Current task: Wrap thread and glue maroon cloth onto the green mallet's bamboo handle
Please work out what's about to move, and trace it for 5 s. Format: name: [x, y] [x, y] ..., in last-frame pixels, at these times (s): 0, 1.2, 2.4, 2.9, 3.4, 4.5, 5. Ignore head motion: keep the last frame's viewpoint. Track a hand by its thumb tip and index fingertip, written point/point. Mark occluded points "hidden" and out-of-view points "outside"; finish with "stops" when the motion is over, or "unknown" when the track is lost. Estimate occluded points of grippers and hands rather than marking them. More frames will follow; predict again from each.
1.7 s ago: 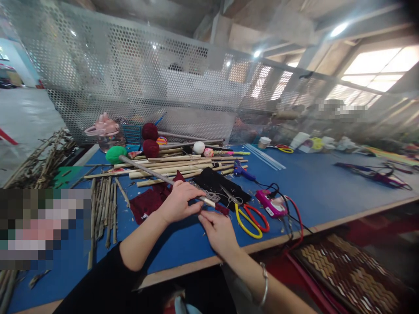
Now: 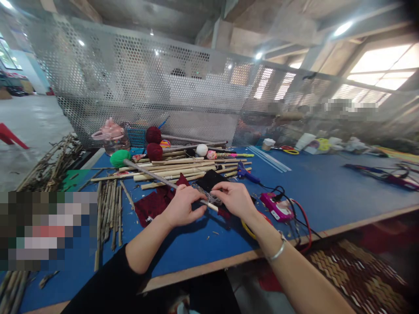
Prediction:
right hand: [213, 192]/[212, 193] [209, 200]/[207, 201] [206, 211]/[203, 214] [214, 202]/[211, 206] [205, 204]/[204, 205] [211, 205]/[210, 212] [207, 207]/[205, 209]

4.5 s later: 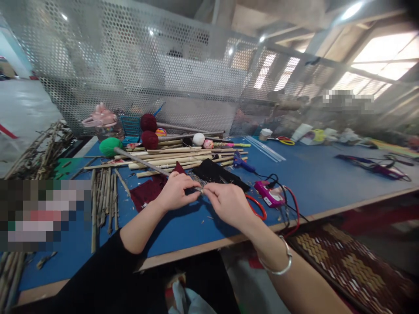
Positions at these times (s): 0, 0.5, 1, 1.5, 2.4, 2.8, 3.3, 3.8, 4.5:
right hand: [206, 191]/[205, 198] [202, 194]/[200, 195] [208, 190]/[204, 192] [202, 191]/[200, 192] [210, 183]/[206, 184] [202, 193]/[200, 194] [210, 193]/[206, 193] [201, 194]/[198, 195] [212, 183]/[208, 185]

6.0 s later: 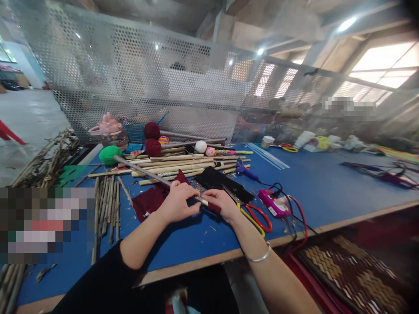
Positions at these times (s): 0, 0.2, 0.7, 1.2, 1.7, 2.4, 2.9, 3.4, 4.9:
green-headed mallet with bamboo handle: [162, 180] [164, 180] [159, 177] [151, 177] [153, 177] stops
grey thread: [202, 192] [202, 190] [227, 219] [216, 233] [213, 201] [195, 203] [200, 191] [197, 203] [195, 207]
left hand: [200, 205]/[200, 200] [203, 206]/[204, 200] [196, 191]/[198, 186] [197, 195]/[199, 192] [197, 198]/[198, 195] [193, 194]/[193, 192] [193, 198]/[192, 194] stops
right hand: [202, 197]/[201, 199] [203, 197]/[202, 198] [285, 240]/[279, 234] [247, 239]/[253, 216] [210, 193]/[208, 200] [197, 210]/[190, 209] [202, 189]/[201, 192] [195, 204]/[196, 213] [196, 212]/[193, 214]

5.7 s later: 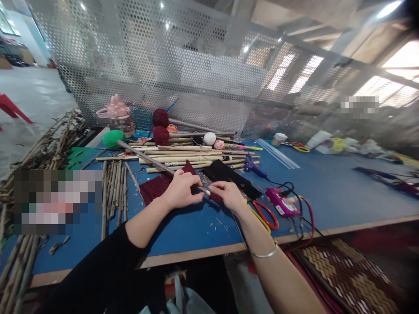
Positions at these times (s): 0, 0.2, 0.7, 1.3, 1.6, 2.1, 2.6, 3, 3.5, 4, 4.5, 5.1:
grey thread: [208, 188] [205, 195] [210, 187] [207, 189] [209, 184] [204, 193] [208, 186] [201, 196] [209, 184] [207, 186] stops
left hand: [203, 195]/[200, 189] [202, 192]/[200, 188] [202, 195]/[201, 190] [204, 196]/[200, 190] [207, 190]/[207, 186] [205, 192]/[205, 189] [204, 193]/[205, 191] [202, 190]/[204, 185] [204, 195]/[202, 189] [202, 193]/[203, 187] [202, 193]/[204, 181] [202, 196]/[205, 184]
right hand: [209, 188]/[207, 190] [206, 198]/[204, 202] [216, 186]/[210, 188] [206, 190]/[204, 192] [206, 188]/[202, 190] [206, 197]/[202, 201] [208, 186]/[205, 188] [204, 203]/[199, 201] [211, 184]/[209, 187] [209, 190]/[205, 189] [206, 188]/[204, 190] [206, 188]/[204, 191]

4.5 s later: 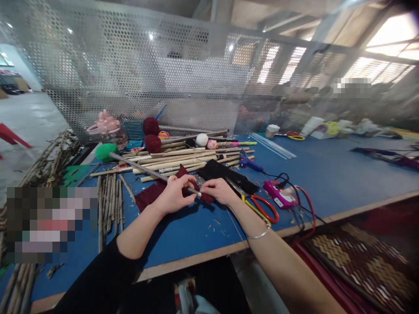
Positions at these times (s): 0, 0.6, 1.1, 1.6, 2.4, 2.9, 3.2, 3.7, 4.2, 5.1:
grey thread: [201, 189] [198, 189] [201, 190] [198, 193] [197, 193] [199, 204] [188, 199] [203, 190] [196, 204] [201, 197]
left hand: [195, 196]/[197, 184] [195, 199]/[198, 187] [193, 199]/[197, 186] [191, 202]/[194, 187] [193, 200]/[194, 187] [194, 196]/[196, 192] [194, 196]/[196, 194] [196, 203]/[195, 198] [196, 197]/[196, 193] [193, 198]/[195, 194]
right hand: [199, 190]/[199, 192] [199, 190]/[198, 193] [201, 189]/[201, 190] [198, 197]/[195, 197] [196, 193]/[200, 197] [199, 211]/[200, 216] [189, 205]/[189, 210] [205, 186]/[204, 189] [196, 209]/[192, 213] [200, 200]/[201, 204]

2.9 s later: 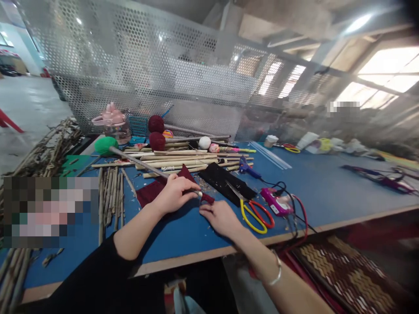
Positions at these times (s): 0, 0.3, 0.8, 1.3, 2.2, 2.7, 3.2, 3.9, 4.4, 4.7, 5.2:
grey thread: [200, 204] [192, 198] [205, 191] [198, 204] [202, 198] [201, 193] [200, 191] [201, 194] [203, 192] [202, 198] [203, 193]
right hand: [200, 211]/[200, 216] [193, 203]/[192, 209] [208, 187]/[207, 190] [198, 209]/[193, 212] [201, 200]/[201, 204] [202, 197]/[201, 201] [199, 192]/[198, 197] [199, 194]/[210, 201] [201, 191]/[206, 198] [200, 199]/[200, 204] [206, 195]/[202, 200]

